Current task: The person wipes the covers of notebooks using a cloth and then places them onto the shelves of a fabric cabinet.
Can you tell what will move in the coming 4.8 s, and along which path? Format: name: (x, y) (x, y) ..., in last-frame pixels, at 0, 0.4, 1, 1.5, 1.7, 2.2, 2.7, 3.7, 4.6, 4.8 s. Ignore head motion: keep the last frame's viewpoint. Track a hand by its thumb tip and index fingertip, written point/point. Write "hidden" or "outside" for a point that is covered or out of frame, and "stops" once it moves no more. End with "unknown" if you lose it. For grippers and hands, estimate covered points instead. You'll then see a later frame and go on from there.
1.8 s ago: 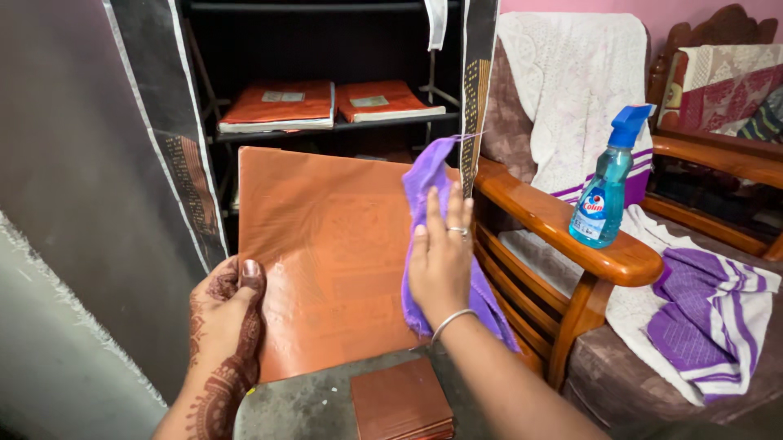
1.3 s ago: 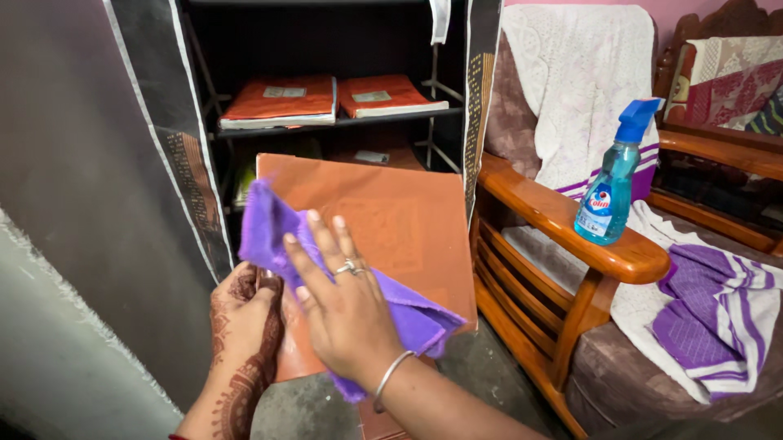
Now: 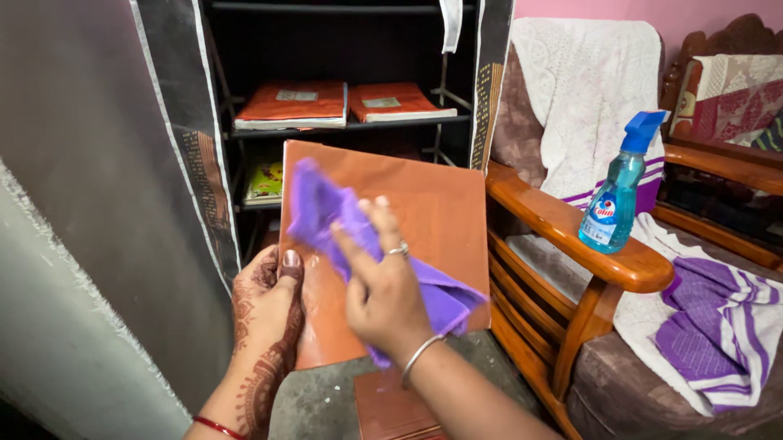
purple cleaning cloth: (373, 263) (435, 235) (442, 240) (371, 265) (377, 260) (359, 268) (424, 244) (416, 245) (368, 303) (366, 296)
brown notebook with white label: (383, 252) (360, 235) (361, 242) (373, 249) (374, 248) (382, 250) (375, 239) (368, 240) (383, 237) (374, 244)
left hand: (295, 252)/(305, 244) (270, 245)/(277, 240) (273, 249)/(282, 243) (286, 253)/(292, 245) (289, 254)/(298, 245) (296, 253)/(306, 244) (284, 246)/(294, 241) (283, 249)/(291, 244) (349, 277)/(342, 265) (312, 256)/(330, 262)
right hand: (363, 273)/(336, 226) (394, 233)/(416, 183) (418, 229)/(431, 187) (342, 271)/(336, 219) (349, 265)/(341, 216) (327, 271)/(321, 219) (395, 240)/(400, 195) (387, 243)/(393, 200) (385, 233)/(377, 227) (388, 228)/(377, 216)

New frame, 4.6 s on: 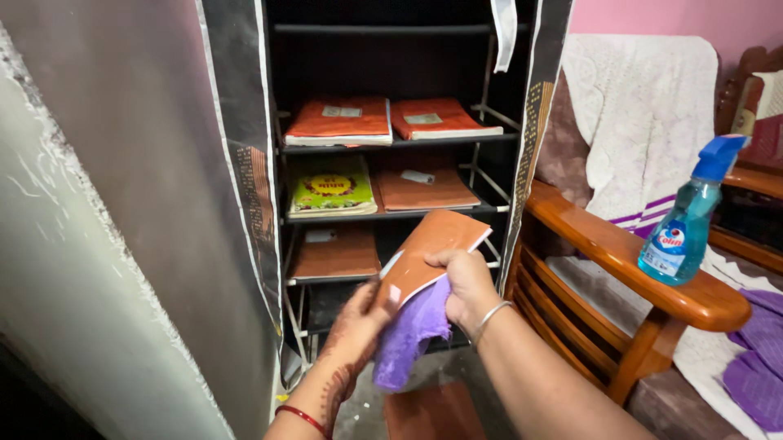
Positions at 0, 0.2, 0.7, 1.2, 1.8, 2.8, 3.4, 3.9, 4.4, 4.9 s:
purple cleaning cloth: (411, 328) (410, 320) (439, 328) (451, 341) (442, 324) (452, 330) (435, 340) (445, 308) (447, 298) (445, 297)
brown notebook with white label: (428, 257) (418, 264) (398, 281) (404, 303) (405, 297) (416, 279) (414, 283) (417, 282) (417, 278) (416, 273)
left hand: (394, 299)/(383, 285) (353, 274)/(369, 280) (356, 286)/(345, 269) (365, 295)/(362, 292) (351, 297)/(358, 297) (380, 276)/(374, 272) (379, 300)/(350, 295) (373, 302)/(371, 300) (391, 318)/(362, 301) (412, 345)/(404, 298)
right hand: (431, 253)/(422, 246) (434, 248)/(422, 235) (450, 256)/(443, 253) (458, 279)/(458, 275) (454, 266)/(456, 251) (468, 277)/(483, 263) (445, 298)/(472, 277) (439, 323)/(425, 301) (437, 324)/(429, 297) (442, 329)/(440, 290)

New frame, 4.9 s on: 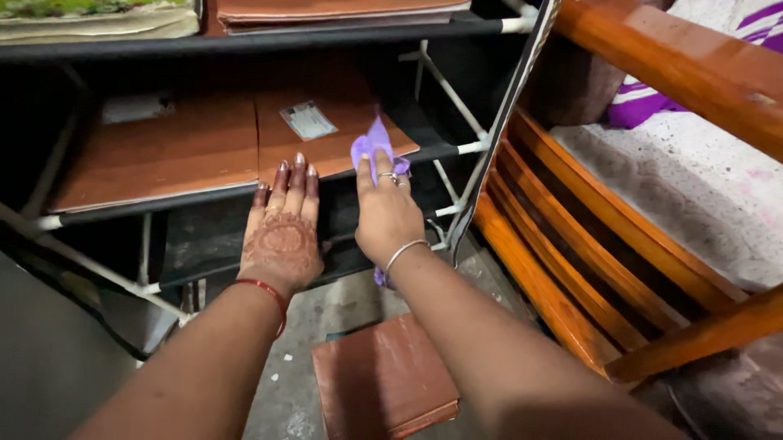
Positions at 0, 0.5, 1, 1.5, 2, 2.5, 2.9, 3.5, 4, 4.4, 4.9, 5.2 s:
purple cleaning cloth: (377, 165) (375, 183) (403, 364) (396, 375) (426, 399) (432, 402) (431, 398) (414, 356) (298, 234) (394, 221) (441, 175) (10, 183)
brown notebook with yellow cartoon label: (383, 373) (383, 373) (383, 373) (383, 373) (383, 373) (377, 394) (376, 395) (353, 415) (348, 386) (282, 316) (187, 196) (254, 159)
left hand: (329, 243)/(309, 171) (310, 246)/(305, 177) (349, 367)/(316, 317) (348, 382)/(323, 368) (364, 426)/(308, 426) (374, 418)/(365, 423) (360, 396)/(354, 413) (301, 355)/(293, 335) (250, 282)/(254, 254) (183, 248)/(193, 207) (18, 175)/(79, 137) outside
right hand: (374, 215)/(368, 155) (388, 241)/(350, 186) (391, 336)/(404, 280) (389, 365)/(393, 334) (422, 385)/(423, 364) (423, 386)/(423, 370) (420, 369)/(424, 348) (403, 312)/(409, 288) (292, 315)/(261, 251) (337, 211)/(329, 125) (390, 90)/outside unknown

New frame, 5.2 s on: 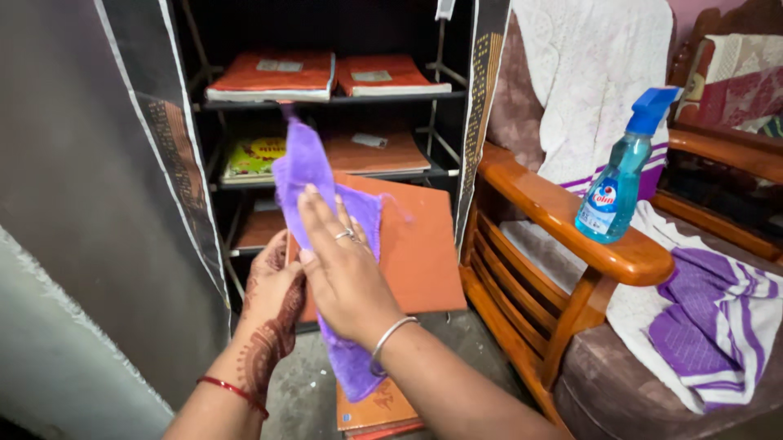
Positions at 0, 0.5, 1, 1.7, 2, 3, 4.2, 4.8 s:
purple cleaning cloth: (330, 251) (400, 242) (403, 227) (369, 253) (344, 221) (416, 286) (326, 287) (323, 275)
brown notebook with yellow cartoon label: (373, 248) (345, 230) (328, 217) (348, 227) (372, 226) (322, 245) (315, 240) (306, 230)
left hand: (313, 248)/(314, 220) (286, 232)/(291, 216) (261, 221)/(270, 207) (294, 218)/(304, 209) (315, 219)/(328, 213) (252, 215)/(264, 208) (281, 235)/(297, 234) (241, 209)/(282, 212)
right hand: (311, 255)/(307, 201) (378, 212)/(388, 170) (383, 191)/(387, 149) (352, 211)/(357, 168) (326, 184)/(331, 134) (368, 211)/(378, 207) (281, 244)/(292, 197) (289, 233)/(318, 150)

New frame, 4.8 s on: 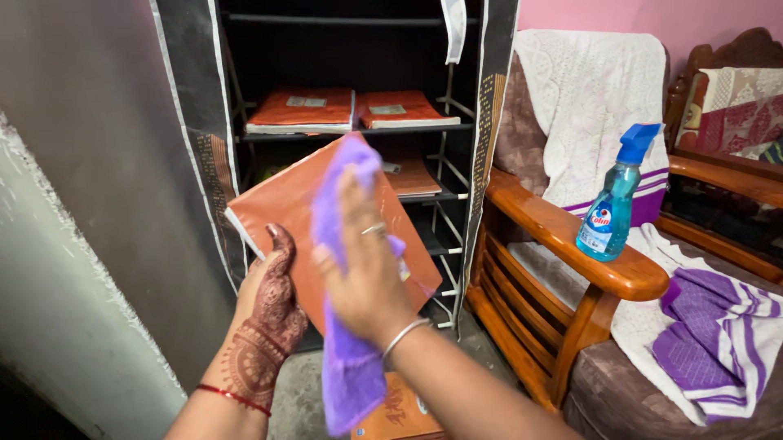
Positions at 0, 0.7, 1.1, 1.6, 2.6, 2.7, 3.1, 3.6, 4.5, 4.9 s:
purple cleaning cloth: (351, 284) (358, 291) (399, 269) (370, 280) (410, 265) (404, 266) (419, 271) (409, 317) (406, 286) (407, 279)
brown notebook with yellow cartoon label: (333, 244) (336, 230) (362, 244) (382, 249) (355, 245) (358, 254) (366, 263) (342, 240) (323, 213) (335, 218)
left hand: (277, 226)/(311, 228) (284, 219)/(316, 220) (311, 214)/(330, 224) (340, 235)/(360, 235) (286, 200)/(332, 200) (295, 215)/(335, 214) (305, 214)/(339, 222) (305, 211)/(319, 207) (298, 221)/(304, 216) (317, 225)/(325, 214)
right hand: (321, 246)/(349, 174) (338, 256)/(348, 196) (403, 206)/(416, 155) (343, 227)/(336, 166) (405, 203)/(415, 151) (388, 216)/(394, 159) (432, 198)/(449, 153) (420, 225)/(419, 223) (397, 222)/(405, 185) (388, 226)/(387, 182)

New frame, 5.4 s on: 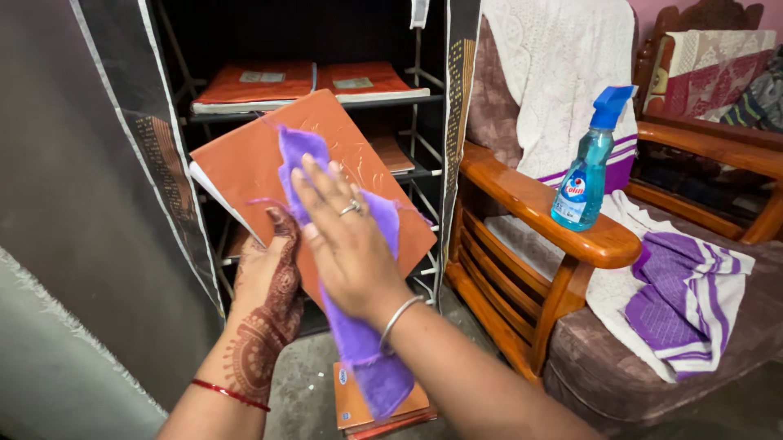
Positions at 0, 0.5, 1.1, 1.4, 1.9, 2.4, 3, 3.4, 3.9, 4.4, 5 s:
purple cleaning cloth: (345, 266) (342, 267) (346, 261) (384, 266) (366, 250) (359, 242) (331, 251) (324, 263) (360, 246) (352, 244) (313, 292)
brown notebook with yellow cartoon label: (312, 208) (321, 215) (331, 239) (322, 250) (320, 249) (325, 245) (337, 253) (312, 224) (323, 229) (348, 248) (273, 212)
left hand: (278, 201)/(297, 205) (265, 200)/(286, 222) (299, 216)/(319, 211) (292, 218)/(312, 232) (274, 240)/(285, 229) (272, 224)/(287, 213) (279, 199)/(320, 193) (232, 190)/(284, 185) (239, 185)/(276, 177) (285, 205)/(304, 189) (187, 190)/(235, 179)
right hand: (314, 227)/(303, 172) (301, 233)/(280, 176) (311, 203)/(295, 153) (367, 171)/(366, 132) (351, 157)/(345, 109) (332, 163)/(319, 105) (288, 188)/(260, 121) (288, 232)/(250, 172) (322, 193)/(306, 134) (310, 188)/(292, 126) (270, 266)/(253, 204)

